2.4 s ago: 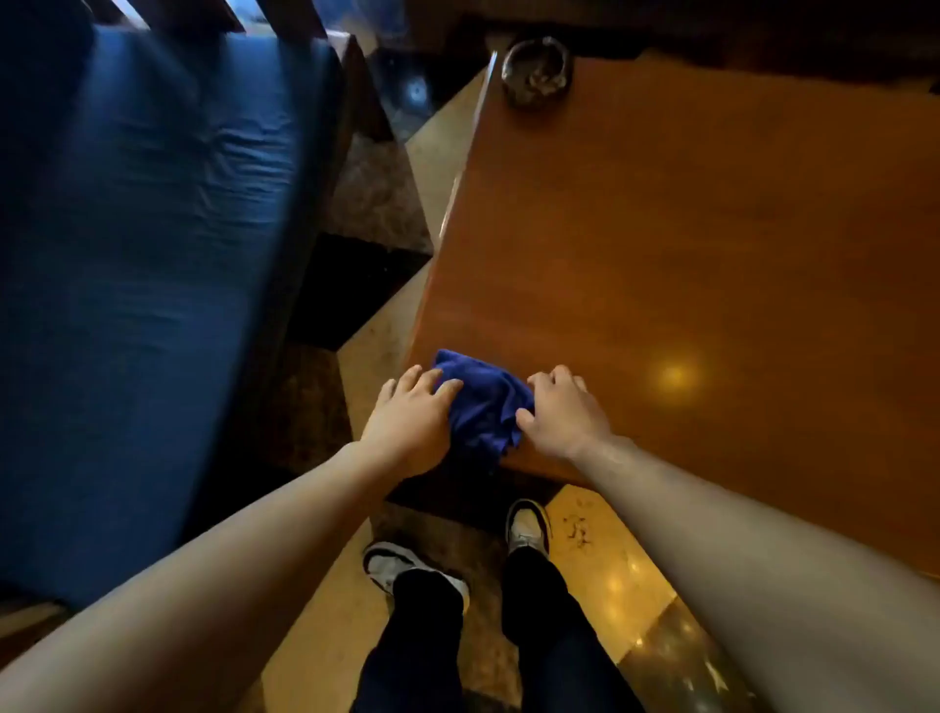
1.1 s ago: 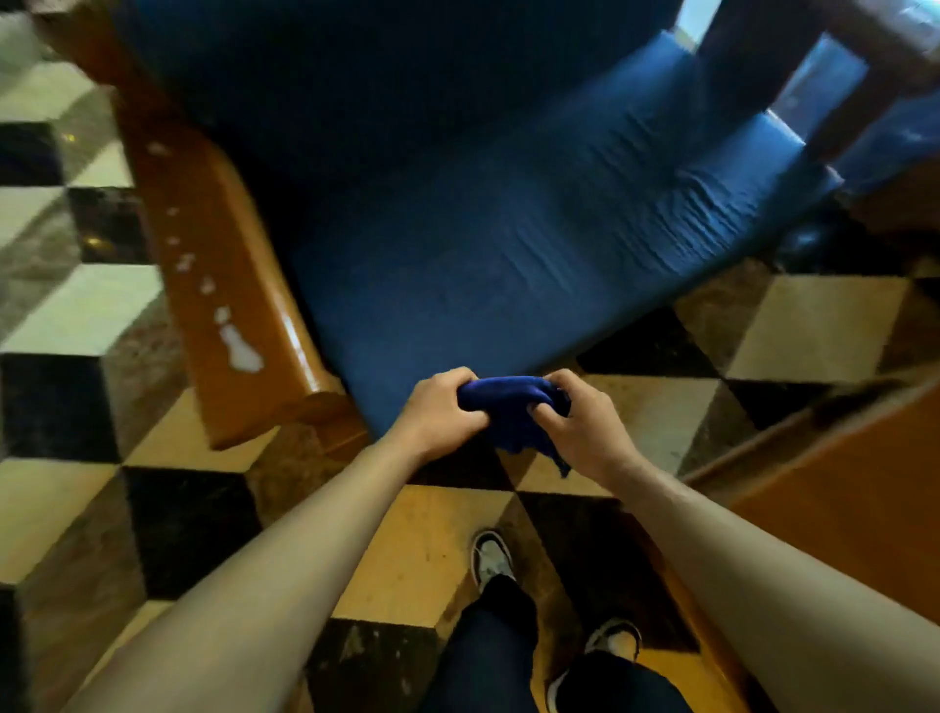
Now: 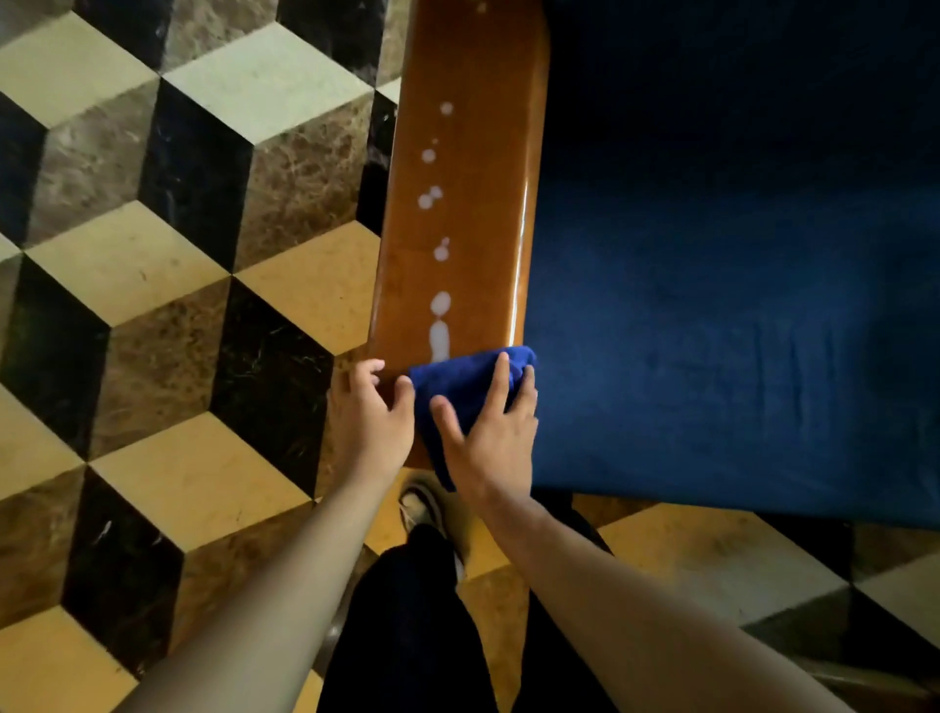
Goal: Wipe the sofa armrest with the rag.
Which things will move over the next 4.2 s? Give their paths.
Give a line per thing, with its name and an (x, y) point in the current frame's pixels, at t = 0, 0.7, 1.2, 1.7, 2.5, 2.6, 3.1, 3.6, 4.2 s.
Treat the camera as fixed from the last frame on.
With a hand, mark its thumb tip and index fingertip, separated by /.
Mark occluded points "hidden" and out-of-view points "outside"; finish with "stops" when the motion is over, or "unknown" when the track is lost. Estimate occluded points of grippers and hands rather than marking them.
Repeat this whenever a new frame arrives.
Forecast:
blue cloth rag: (464, 387) (510, 355) (404, 376) (413, 391) (518, 212) (530, 261) (454, 222) (507, 141) (547, 63)
left hand: (402, 374)/(381, 365) (349, 315)/(360, 332) (324, 315)/(344, 346) (335, 285)/(356, 321) (368, 215)/(386, 256) (367, 213)/(382, 253) (375, 177)/(410, 218) (415, 129)/(430, 156) (426, 43)/(440, 80)
right hand: (442, 397)/(502, 358) (488, 341)/(525, 319) (352, 411)/(360, 347) (352, 422)/(401, 361) (511, 198)/(540, 210) (526, 236)/(532, 248) (375, 223)/(458, 184) (462, 134)/(549, 152) (514, 49)/(575, 82)

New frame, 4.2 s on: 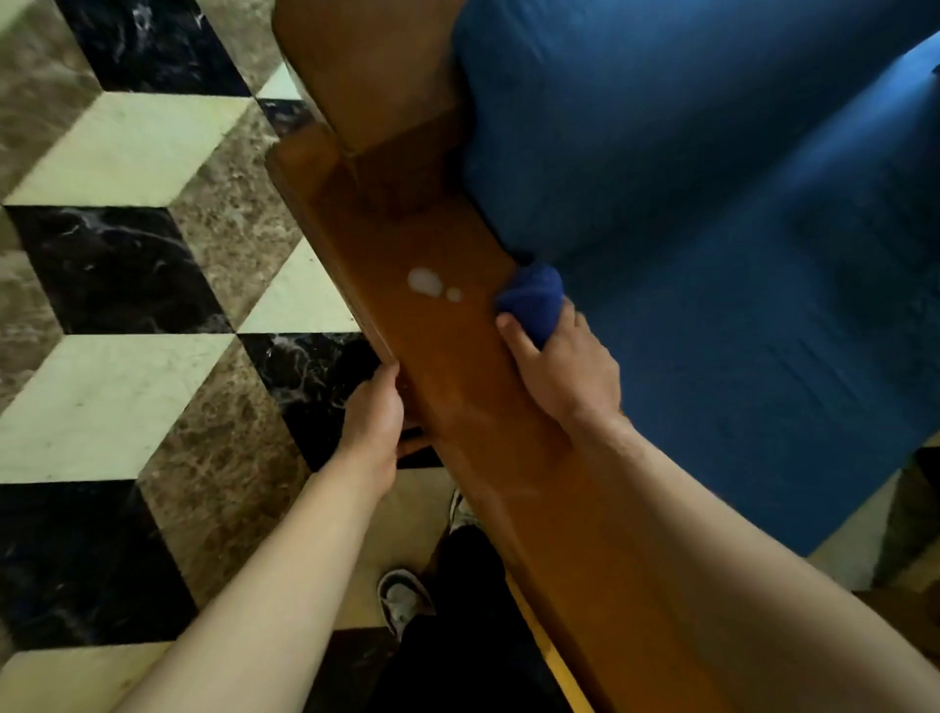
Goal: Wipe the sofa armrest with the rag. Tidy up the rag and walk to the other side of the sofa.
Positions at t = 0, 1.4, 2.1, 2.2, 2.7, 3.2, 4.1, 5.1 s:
blue cloth rag: (532, 301) (417, 321) (294, 175) (289, 171) (447, 386) outside (150, 636) outside
left hand: (395, 355)/(419, 369) (296, 244)/(341, 266) (252, 191)/(306, 205) (245, 191)/(303, 202) (371, 351)/(422, 368) (588, 682)/(626, 694) (66, 620)/(88, 582) outside
right hand: (507, 317)/(556, 294) (380, 342)/(404, 306) (279, 195)/(301, 186) (264, 191)/(293, 175) (422, 432)/(436, 395) outside (167, 641)/(231, 499) outside

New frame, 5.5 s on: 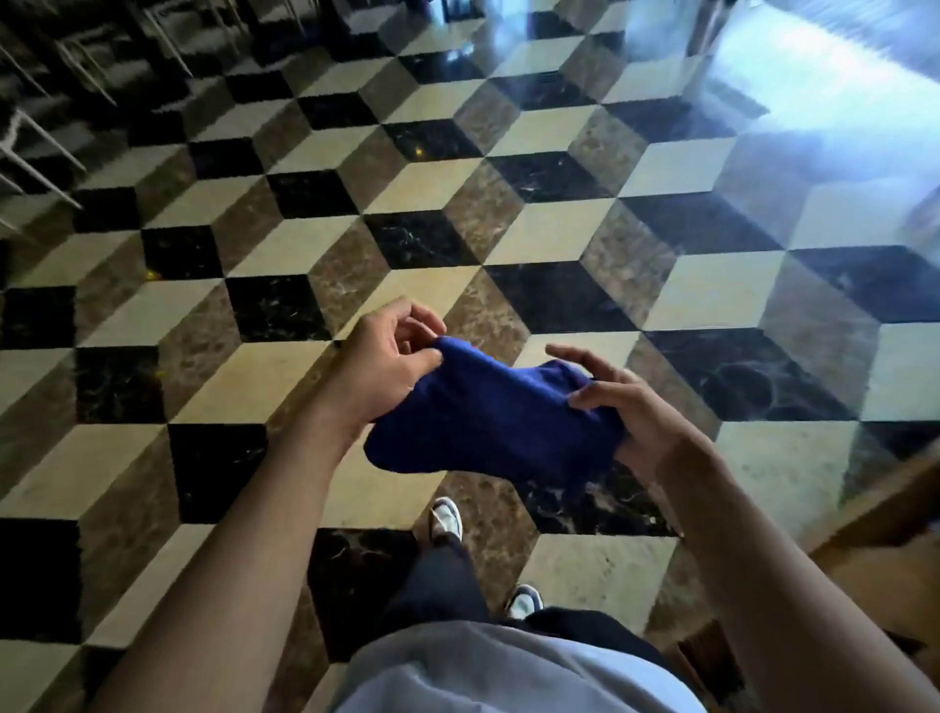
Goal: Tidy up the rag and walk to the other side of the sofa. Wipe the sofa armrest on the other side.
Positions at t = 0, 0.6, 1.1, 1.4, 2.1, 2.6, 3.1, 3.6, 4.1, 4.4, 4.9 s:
blue cloth rag: (496, 418) (699, 130) (739, 151) (851, 111) outside outside outside outside outside outside outside
left hand: (439, 346)/(447, 325) (626, 98)/(639, 77) (761, 79)/(776, 64) (877, 30)/(887, 18) outside outside outside outside outside outside outside
right hand: (575, 398)/(553, 345) (829, 79)/(758, 90) (768, 175)/(759, 196) (865, 157)/(836, 168) outside outside outside outside outside outside outside

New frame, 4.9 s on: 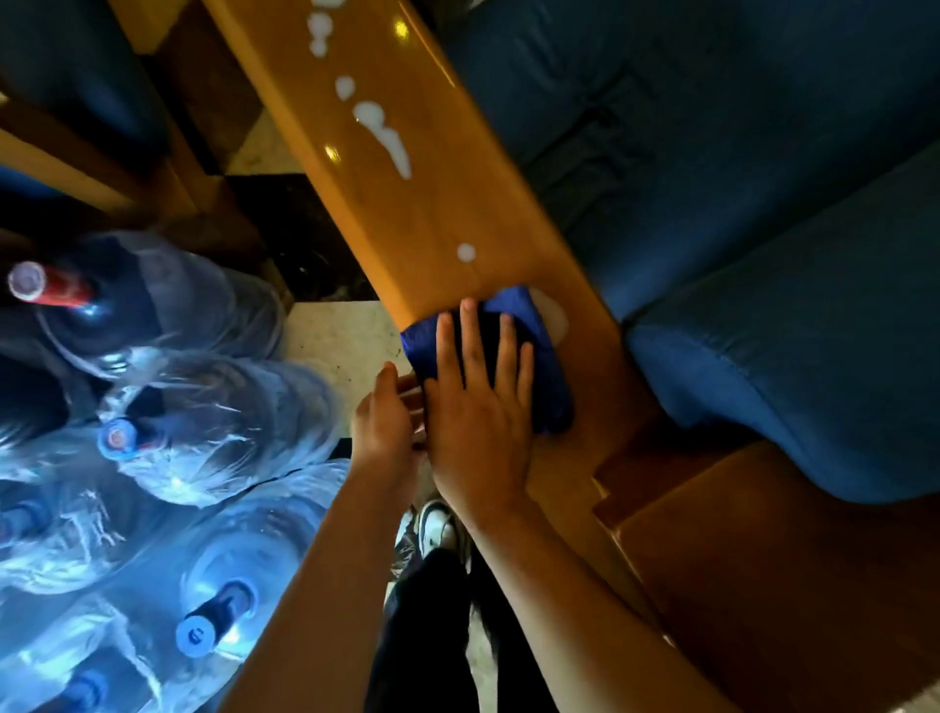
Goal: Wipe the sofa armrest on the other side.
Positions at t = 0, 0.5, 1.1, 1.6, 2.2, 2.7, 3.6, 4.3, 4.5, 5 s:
blue cloth rag: (488, 360) (540, 323) (522, 238) (412, 77) (482, 267) (305, 74) outside outside outside (345, 106)
left hand: (389, 368)/(428, 382) (361, 287)/(402, 308) (317, 222)/(368, 250) (308, 191)/(355, 210) (300, 189)/(354, 214) (238, 133)/(303, 153) outside outside outside outside
right hand: (431, 391)/(456, 324) (499, 283)/(570, 259) (492, 226)/(521, 211) (361, 81)/(433, 22) (416, 332)/(427, 264) (292, 156)/(263, 64) (324, 10)/outside (268, 43)/outside (241, 21)/outside (291, 142)/(304, 42)

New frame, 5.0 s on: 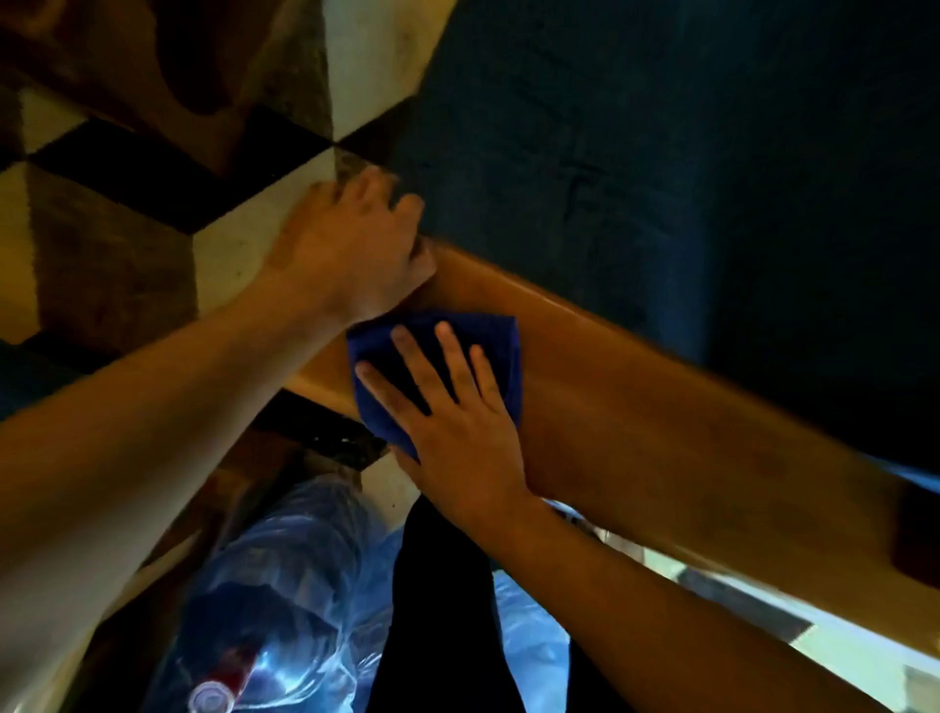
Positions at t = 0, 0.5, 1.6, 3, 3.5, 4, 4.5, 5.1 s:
blue cloth rag: (438, 375) (820, 589) (615, 437) (90, 408) outside outside outside outside
left hand: (431, 249)/(411, 207) (746, 501)/(776, 429) (471, 308)/(462, 249) (50, 506)/(120, 474) outside outside outside outside/(47, 712)
right hand: (399, 434)/(376, 354) (823, 630)/(801, 575) (542, 515)/(533, 424) (43, 415)/(105, 404) outside outside outside outside

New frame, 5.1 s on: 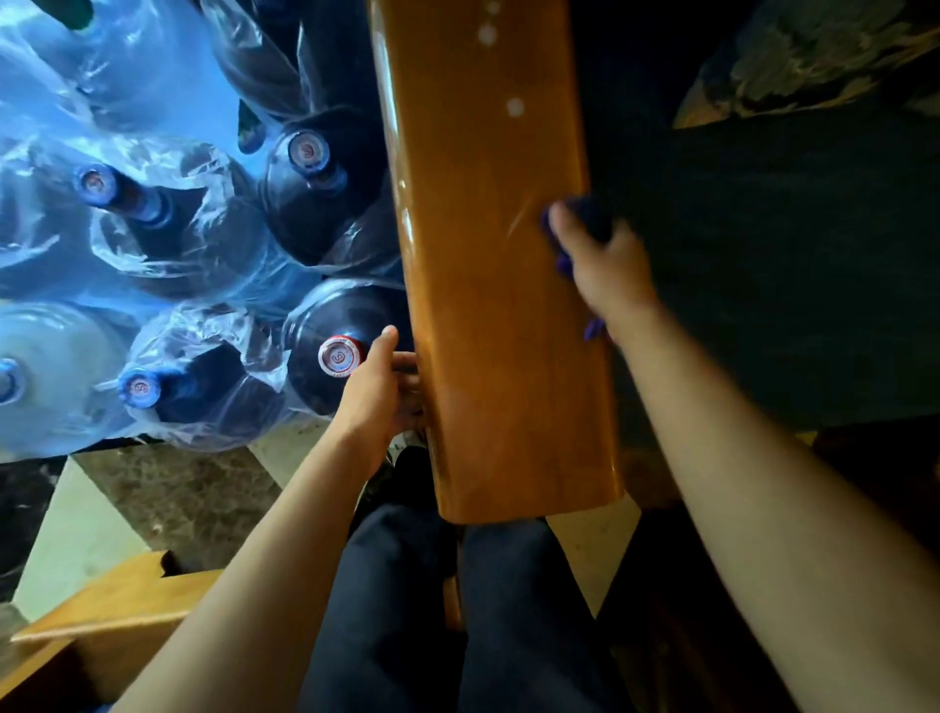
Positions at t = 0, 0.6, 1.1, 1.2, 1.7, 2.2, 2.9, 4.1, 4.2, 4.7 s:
blue cloth rag: (580, 235) (461, 411) (381, 136) (415, 252) (492, 20) outside outside (409, 320) (413, 352) (428, 384)
left hand: (397, 328)/(430, 364) (349, 336)/(400, 369) (353, 295)/(414, 324) (336, 277)/(392, 300) (342, 53)/(408, 117) (334, 41)/(395, 97) (350, 11)/(392, 35) (402, 462)/(448, 472) (401, 504)/(458, 499) (375, 455)/(430, 457)
right hand: (553, 198)/(575, 208) (449, 499)/(435, 453) (385, 222)/(397, 189) (432, 347)/(411, 308) (439, 99)/(439, 22) (435, 42)/outside outside (385, 316)/(405, 284) (419, 458)/(439, 428) (437, 453)/(420, 425)

